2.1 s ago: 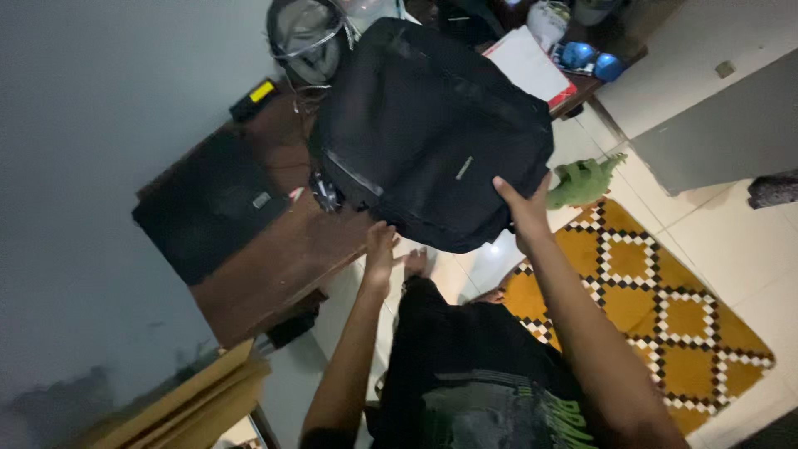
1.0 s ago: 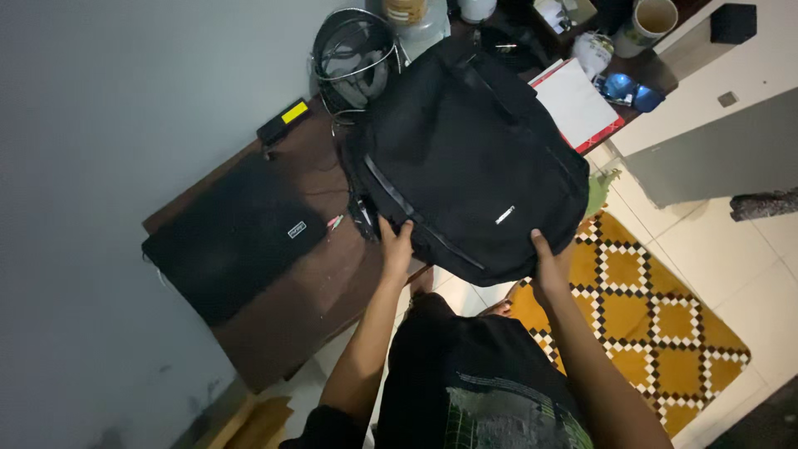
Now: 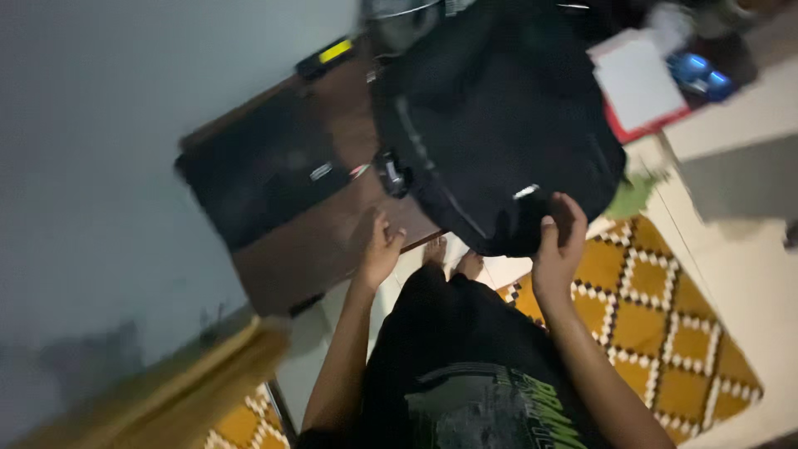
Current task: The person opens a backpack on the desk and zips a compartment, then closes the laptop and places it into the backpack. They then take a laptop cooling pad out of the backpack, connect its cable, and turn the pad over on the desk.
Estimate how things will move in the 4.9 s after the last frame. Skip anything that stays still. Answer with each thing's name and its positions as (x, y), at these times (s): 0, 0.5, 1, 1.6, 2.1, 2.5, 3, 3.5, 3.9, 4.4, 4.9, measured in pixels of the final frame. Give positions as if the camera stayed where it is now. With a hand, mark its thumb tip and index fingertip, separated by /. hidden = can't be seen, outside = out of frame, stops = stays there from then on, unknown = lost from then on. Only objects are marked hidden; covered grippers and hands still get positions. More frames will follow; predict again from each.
black laptop cooling pad: (262, 167) (262, 167) (262, 167) (263, 148) (275, 146) (270, 145) (269, 147) (265, 142) (269, 147) (269, 152) (262, 158)
left hand: (400, 231)/(381, 211) (293, 264)/(286, 255) (185, 229)/(189, 219) (171, 205)/(161, 199) (192, 190)/(182, 190) (185, 186)/(181, 189) (171, 190)/(172, 190) (162, 188)/(166, 186) (151, 179)/(158, 174) (146, 214)/(165, 207) (114, 214)/(115, 203)
right hand: (549, 216)/(561, 193) (416, 213)/(406, 211) (299, 171)/(296, 174) (313, 128)/(325, 115) (308, 117)/(320, 100) (296, 111)/(304, 104) (303, 115)/(312, 108) (293, 97)/(311, 92) (306, 105)/(324, 99) (282, 73)/(304, 85) (242, 55)/(283, 80)

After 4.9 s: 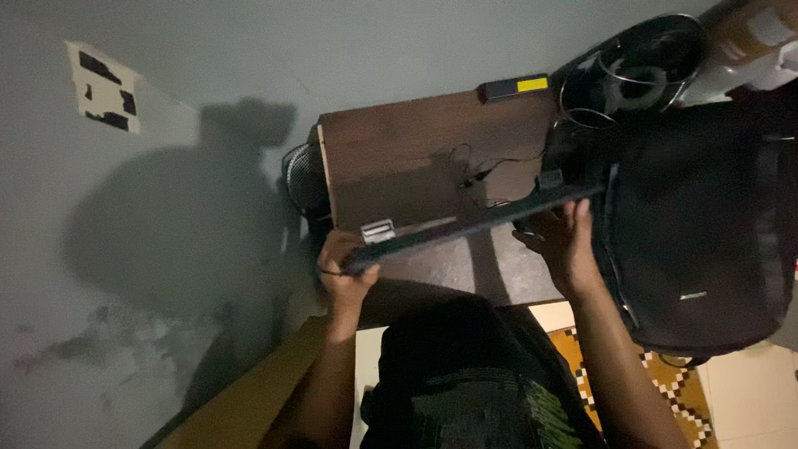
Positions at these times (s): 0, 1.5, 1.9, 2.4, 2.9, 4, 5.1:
black laptop cooling pad: (464, 224) (470, 229) (463, 235) (446, 238) (437, 230) (433, 234) (439, 237)
thin black cooling pad USB cable: (461, 156) (461, 156) (461, 156) (461, 156) (461, 156) (477, 191) (567, 178)
black cord with USB plug: (501, 162) (501, 162) (501, 162) (501, 162) (501, 162) (501, 162) (532, 171)
left hand: (377, 266)/(357, 245) (400, 319)/(384, 249) (383, 303)/(339, 252) (441, 276)/(435, 262) (436, 276)/(433, 264) (453, 268)/(451, 261) (455, 269)/(453, 261)
right hand: (589, 201)/(542, 187) (555, 243)/(559, 192) (551, 251)/(546, 204) (532, 258)/(521, 253) (517, 262)/(519, 252) (479, 234)/(473, 223) (541, 189)/(513, 192)

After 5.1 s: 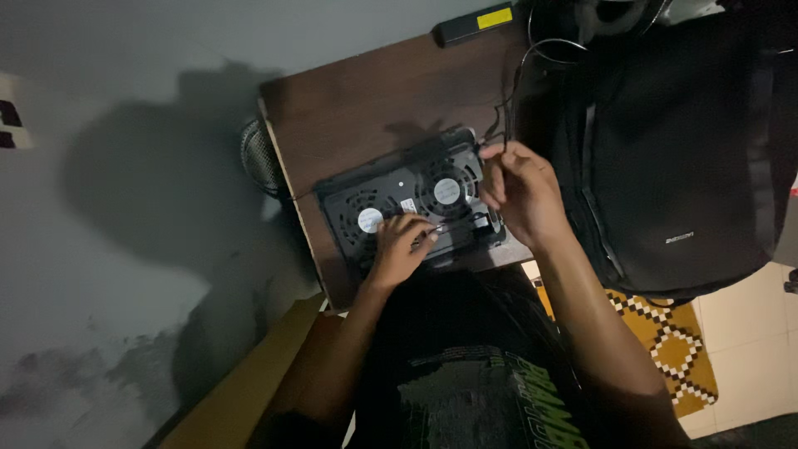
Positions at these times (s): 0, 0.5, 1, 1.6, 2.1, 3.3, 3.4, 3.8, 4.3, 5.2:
black laptop cooling pad: (409, 206) (432, 189) stops
thin black cooling pad USB cable: (476, 168) (484, 205) (494, 177) (480, 161) (482, 170) (480, 172) (480, 171) (477, 187) (510, 196) (547, 180)
black cord with USB plug: (497, 122) (491, 120) (484, 112) (493, 118) (495, 125) (500, 125) (500, 124) (496, 106) (504, 88) (478, 81)
left hand: (433, 236)/(430, 227) (441, 177)/(456, 172) (440, 174)/(446, 163) (445, 180)/(447, 168) (441, 181)/(445, 171) (435, 176)/(441, 174) (436, 176)/(443, 173) (441, 195)/(444, 186) (442, 210)/(447, 200) (469, 186)/(471, 172)
right hand: (509, 143)/(479, 149) (456, 218)/(442, 229) (458, 229)/(452, 218) (468, 159)/(464, 169) (459, 170)/(466, 178) (471, 157)/(471, 161) (471, 156)/(471, 163) (478, 131)/(480, 143) (455, 85)/(456, 93) (457, 268)/(460, 246)

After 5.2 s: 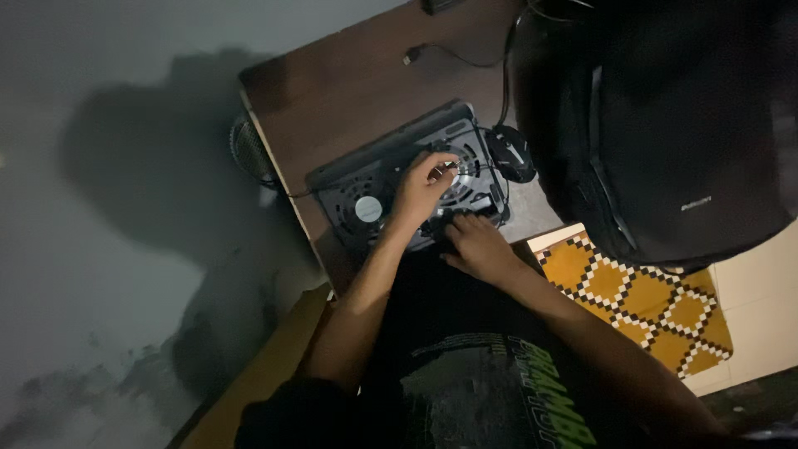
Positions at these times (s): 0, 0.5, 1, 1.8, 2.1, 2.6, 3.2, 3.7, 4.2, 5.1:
black laptop cooling pad: (408, 183) (408, 183) (404, 188) (403, 183) (406, 180) (408, 189) (413, 189) (415, 193) (431, 190) (431, 194)
thin black cooling pad USB cable: (496, 175) (503, 184) (504, 199) (505, 186) (502, 184) (495, 184) (501, 196) (474, 255) (487, 221) (496, 204)
left hand: (454, 173)/(456, 157) (420, 204)/(423, 188) (427, 224)/(424, 218) (432, 214)/(416, 207) (435, 208)/(424, 201) (441, 209)/(425, 205) (443, 192)/(411, 191) (442, 193)/(407, 191) (429, 208)/(412, 199) (438, 203)/(419, 200)
right hand: (446, 258)/(449, 235) (451, 225)/(454, 214) (453, 213)/(456, 207) (463, 213)/(461, 202) (464, 208)/(468, 201) (467, 201)/(469, 195) (469, 212)/(472, 206) (475, 264)/(471, 259) (498, 224)/(481, 225) (506, 205)/(488, 205)

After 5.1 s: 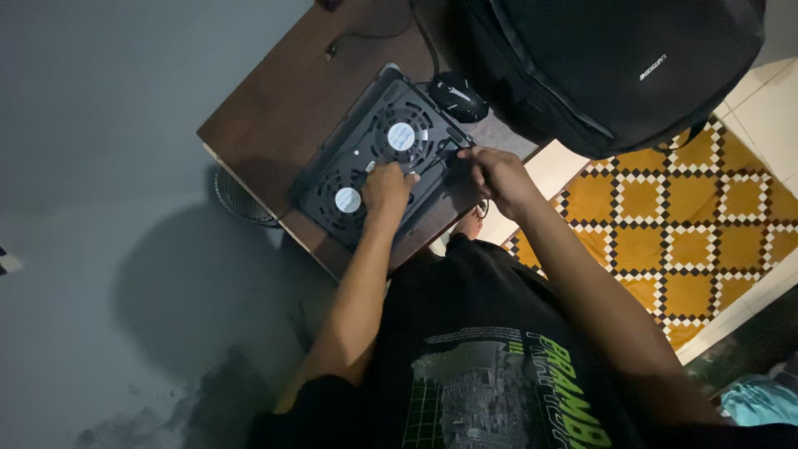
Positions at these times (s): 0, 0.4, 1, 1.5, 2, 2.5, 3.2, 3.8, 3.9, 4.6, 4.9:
black laptop cooling pad: (379, 162) (382, 163) (386, 166) (385, 164) (387, 168) (392, 175) stops
thin black cooling pad USB cable: (466, 152) (462, 159) (464, 183) (456, 190) (448, 203) (449, 202) (438, 205) (434, 213) (433, 215) (424, 225) (417, 234)
left hand: (416, 177)/(399, 181) (424, 171)/(401, 177) (431, 169)/(413, 167) (434, 159)/(427, 158) (438, 165)/(428, 162) (445, 169)/(427, 166) (445, 168)/(433, 167) (447, 170)/(433, 154) (446, 170)/(436, 157) (448, 174)/(432, 141) (438, 167)/(428, 140)
right hand: (476, 149)/(459, 157) (470, 155)/(453, 161) (471, 182)/(460, 191) (467, 190)/(456, 205) (458, 205)/(447, 220) (451, 208)/(448, 225) (441, 209)/(441, 220) (439, 216)/(429, 224) (436, 214)/(427, 225) (423, 229)/(420, 245) (415, 241)/(422, 244)

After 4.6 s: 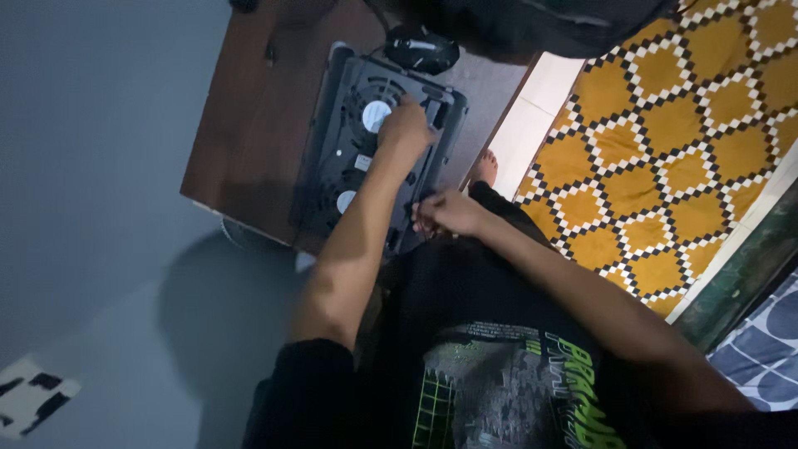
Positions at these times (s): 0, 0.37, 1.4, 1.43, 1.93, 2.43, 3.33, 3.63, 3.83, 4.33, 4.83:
black laptop cooling pad: (377, 150) (374, 152) (373, 153) (374, 153) (368, 150) (366, 150) (376, 141) (372, 135) (373, 138) (374, 134) (381, 128)
thin black cooling pad USB cable: (418, 202) (413, 213) (424, 180) (426, 181) (431, 191) (429, 196) (440, 190) (435, 201) (428, 210) (419, 222) (405, 221)
left hand: (431, 137)/(404, 106) (419, 132)/(400, 106) (427, 139)/(408, 115) (428, 138)/(410, 118) (451, 227)/(433, 223) (452, 211)/(440, 217) (455, 201)/(447, 207) (446, 221)/(442, 222) (442, 234)/(438, 235) (417, 253)/(420, 252) (389, 249)/(383, 249)
right hand: (417, 207)/(419, 224) (412, 223)/(422, 222) (438, 195)/(427, 157) (437, 196)/(428, 158) (450, 191)/(426, 156) (457, 182)/(425, 152) (468, 173)/(428, 147) (472, 174)/(431, 143) (472, 179)/(423, 154) (468, 188)/(422, 159) (466, 206)/(426, 162)

